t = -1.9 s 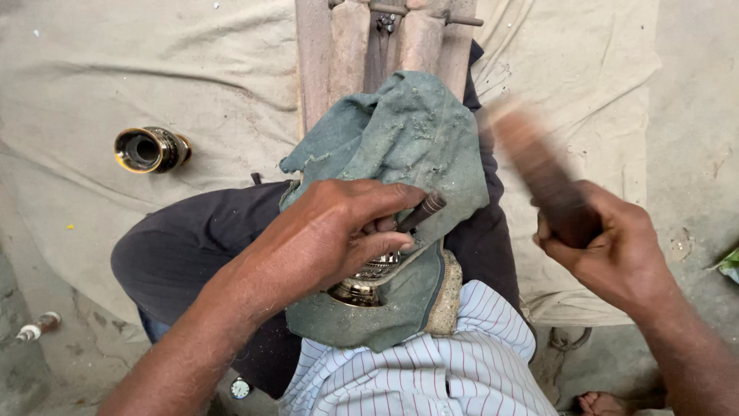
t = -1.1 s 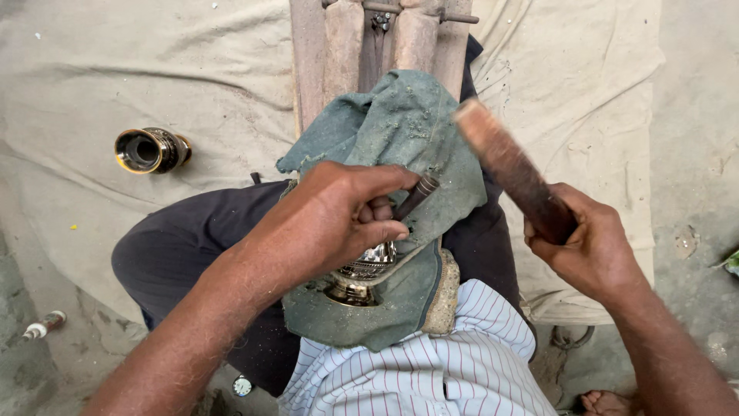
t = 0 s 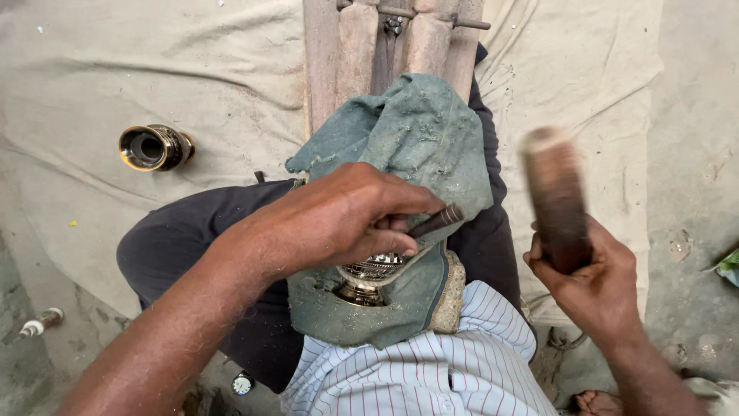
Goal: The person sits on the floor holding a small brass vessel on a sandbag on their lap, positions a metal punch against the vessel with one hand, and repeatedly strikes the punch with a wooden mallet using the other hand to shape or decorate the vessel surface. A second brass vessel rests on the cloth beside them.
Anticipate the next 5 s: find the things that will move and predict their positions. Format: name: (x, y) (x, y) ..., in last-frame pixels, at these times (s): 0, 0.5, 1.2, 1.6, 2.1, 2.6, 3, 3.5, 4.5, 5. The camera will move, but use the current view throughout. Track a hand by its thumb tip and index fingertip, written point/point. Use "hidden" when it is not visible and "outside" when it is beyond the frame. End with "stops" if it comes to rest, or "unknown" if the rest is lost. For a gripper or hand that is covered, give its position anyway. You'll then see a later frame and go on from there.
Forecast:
wooden mallet stick: (559, 202) (621, 227) (552, 160) (556, 155) (580, 167) (405, 207) (505, 171) (477, 100) (411, 94) (404, 98)
dark metal punch: (430, 225) (432, 234) (402, 206) (413, 219) (415, 219) (329, 162) (357, 207) (362, 202) (354, 202) (362, 203)
left hand: (410, 257)/(436, 214) (409, 262)/(437, 225) (403, 240)/(397, 202) (407, 252)/(412, 208) (410, 247)/(416, 204) (350, 169)/(335, 140) (373, 230)/(359, 207) (376, 223)/(354, 182) (372, 224)/(351, 185) (379, 228)/(356, 182)
right hand: (533, 256)/(543, 232) (544, 257)/(563, 228) (533, 230)/(540, 202) (538, 229)/(538, 202) (535, 239)/(530, 206) (413, 290)/(408, 237) (490, 248)/(495, 201) (543, 184)/(535, 99) (516, 162)/(482, 93) (504, 181)/(463, 104)

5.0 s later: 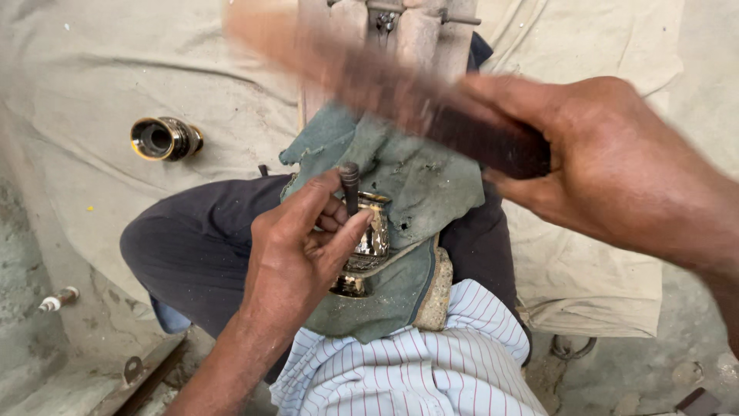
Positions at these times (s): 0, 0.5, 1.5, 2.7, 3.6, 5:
wooden mallet stick: (393, 92) (409, 156) (403, 109) (501, 123) (500, 168) (559, 158)
dark metal punch: (351, 196) (357, 202) (366, 199) (391, 187) (392, 188) (401, 193)
left hand: (367, 222)/(346, 175) (370, 224)/(356, 186) (371, 228)/(362, 179) (393, 214)/(393, 163) (393, 221)/(398, 169) (401, 227)/(417, 174)
right hand: (493, 179)/(451, 99) (499, 186)/(458, 119) (487, 193)/(460, 115) (540, 202)/(537, 175) (554, 218)/(545, 191) (542, 231)/(548, 200)

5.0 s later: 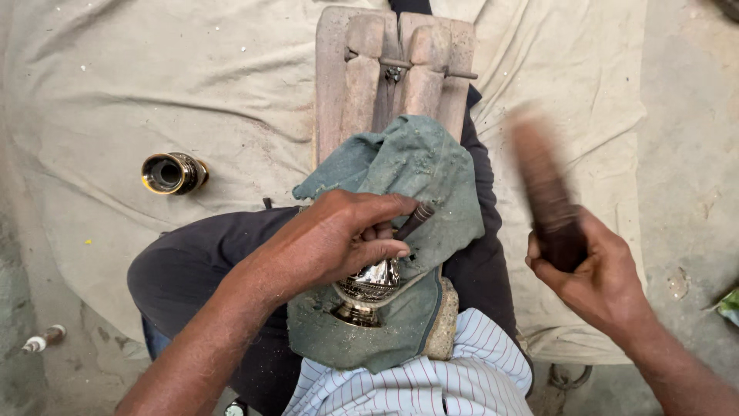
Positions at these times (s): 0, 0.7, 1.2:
wooden mallet stick: (547, 192) (588, 185) (524, 195)

